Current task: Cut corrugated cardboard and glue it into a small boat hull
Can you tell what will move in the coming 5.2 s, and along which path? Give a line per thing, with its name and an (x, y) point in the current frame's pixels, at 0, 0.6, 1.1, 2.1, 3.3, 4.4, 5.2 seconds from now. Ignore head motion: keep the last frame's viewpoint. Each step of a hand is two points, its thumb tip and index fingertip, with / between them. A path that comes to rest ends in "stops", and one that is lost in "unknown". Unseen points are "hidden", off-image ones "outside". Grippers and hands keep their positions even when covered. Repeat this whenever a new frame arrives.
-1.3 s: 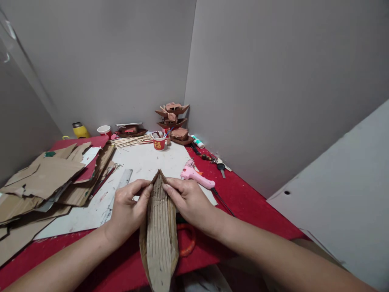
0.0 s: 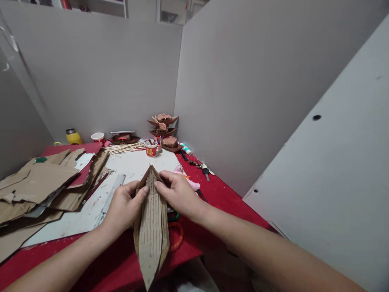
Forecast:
corrugated cardboard boat hull: (151, 225) (155, 228) (156, 230) (161, 231) (163, 236) (171, 243) (163, 230)
left hand: (151, 188)/(153, 187) (146, 188)/(149, 187) (147, 189)/(150, 191) (144, 181)/(141, 183) (149, 188)/(147, 189) (150, 193)/(151, 198) (132, 172)/(130, 163)
right hand: (156, 184)/(159, 190) (155, 188)/(154, 194) (156, 189)/(154, 198) (158, 191)/(161, 201) (156, 194)/(144, 194) (156, 202)/(143, 201) (158, 190)/(151, 190)

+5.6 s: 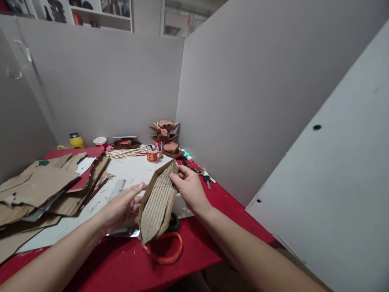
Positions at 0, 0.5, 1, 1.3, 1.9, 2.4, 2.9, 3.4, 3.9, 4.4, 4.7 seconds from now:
corrugated cardboard boat hull: (158, 201) (157, 201) (158, 195) (163, 185) (168, 170) (144, 177) (146, 191) (153, 236) (147, 230) (146, 232) (146, 234)
left hand: (145, 184)/(149, 189) (158, 206)/(161, 204) (157, 199)/(158, 197) (146, 184)/(152, 193) (152, 193)/(147, 196) (133, 177)/(130, 172) (134, 181)/(134, 174) (153, 206)/(152, 202) (152, 197)/(156, 194) stops
right hand: (170, 174)/(168, 172) (169, 176)/(169, 173) (169, 176)/(168, 174) (176, 170)/(175, 164) (182, 162)/(185, 159) (157, 174)/(161, 168) (193, 172)/(195, 165) (151, 197)/(145, 198) (155, 192)/(150, 196) (154, 187)/(149, 177) (155, 183)/(150, 183)

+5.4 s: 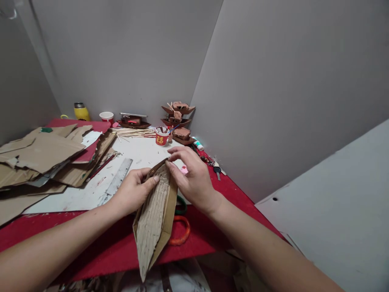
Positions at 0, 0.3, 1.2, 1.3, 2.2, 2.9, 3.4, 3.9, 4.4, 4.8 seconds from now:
corrugated cardboard boat hull: (154, 215) (155, 215) (173, 184) (172, 184) (176, 180) (173, 185) (173, 183) (174, 176) (168, 155) (163, 160)
left hand: (164, 178)/(166, 178) (164, 178)/(167, 178) (174, 197)/(172, 195) (174, 196)/(171, 194) (175, 195)/(172, 196) (167, 200)/(169, 199) (167, 199)/(170, 196) unknown
right hand: (170, 163)/(169, 161) (165, 173)/(161, 171) (185, 154)/(180, 155) (186, 154)/(180, 155) (190, 152)/(184, 152) (186, 155)/(184, 157) (185, 158)/(181, 153) (186, 157)/(185, 149) (186, 150)/(188, 144) (182, 155)/(186, 149)

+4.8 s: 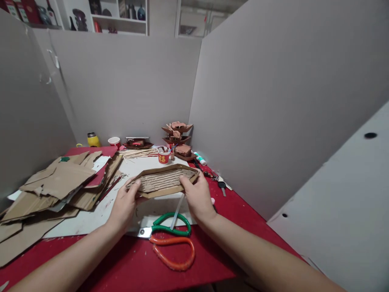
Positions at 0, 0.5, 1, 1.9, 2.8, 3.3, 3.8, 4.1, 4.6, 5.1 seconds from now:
corrugated cardboard boat hull: (163, 181) (159, 179) (153, 173) (147, 223) (157, 198) stops
left hand: (142, 179)/(144, 175) (144, 173)/(143, 171) (139, 163)/(134, 160) (141, 192)/(143, 175) (132, 184)/(134, 172) (136, 201)/(142, 195) (138, 205)/(142, 205) (139, 207)/(142, 207) (143, 204)/(147, 207) (143, 203)/(144, 207)
right hand: (180, 175)/(184, 169) (178, 177)/(180, 167) (169, 186)/(172, 171) (146, 193)/(145, 194) (145, 188)/(146, 188) (146, 193)/(147, 193) (148, 203)/(148, 199) (150, 211)/(147, 208) (150, 209)/(145, 208) (151, 208)/(147, 207)

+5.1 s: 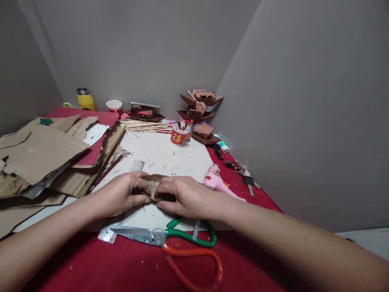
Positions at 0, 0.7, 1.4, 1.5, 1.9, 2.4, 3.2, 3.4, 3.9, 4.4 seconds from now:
left hand: (152, 199)/(152, 203) (141, 198)/(149, 192) (148, 198)/(150, 204) unknown
right hand: (162, 206)/(156, 203) (159, 185)/(151, 186) (156, 186)/(155, 191) (155, 187)/(153, 191) (152, 189)/(152, 188) (154, 188)/(152, 188) (154, 186)/(154, 183) (179, 168)/(178, 167) (206, 176)/(199, 171) (207, 181)/(201, 181)

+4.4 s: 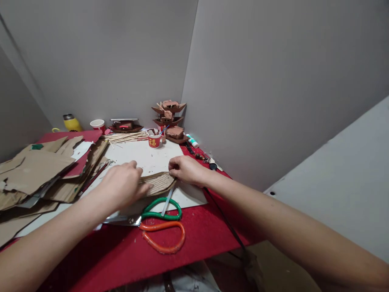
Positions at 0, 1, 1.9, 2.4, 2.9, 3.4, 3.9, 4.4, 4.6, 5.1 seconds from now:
corrugated cardboard boat hull: (146, 185) (135, 188) (134, 188) (134, 189) (137, 189) (138, 189) (140, 178) (137, 189) stops
left hand: (148, 184)/(138, 179) (152, 195)/(154, 192) (156, 193)/(160, 181) (156, 188)/(159, 188) (147, 199)/(149, 194) (145, 206)/(152, 200) (119, 179)/(123, 168) (128, 188)/(129, 177) (130, 190)/(130, 177) (124, 182)/(129, 179)
right hand: (173, 173)/(169, 173) (161, 174)/(163, 181) (162, 178)/(158, 179) (160, 179)/(160, 181) (162, 181)/(162, 183) (161, 185)/(164, 185) (162, 173)/(166, 176) (157, 190)/(154, 182) (156, 193)/(155, 189) (155, 189)/(156, 191)

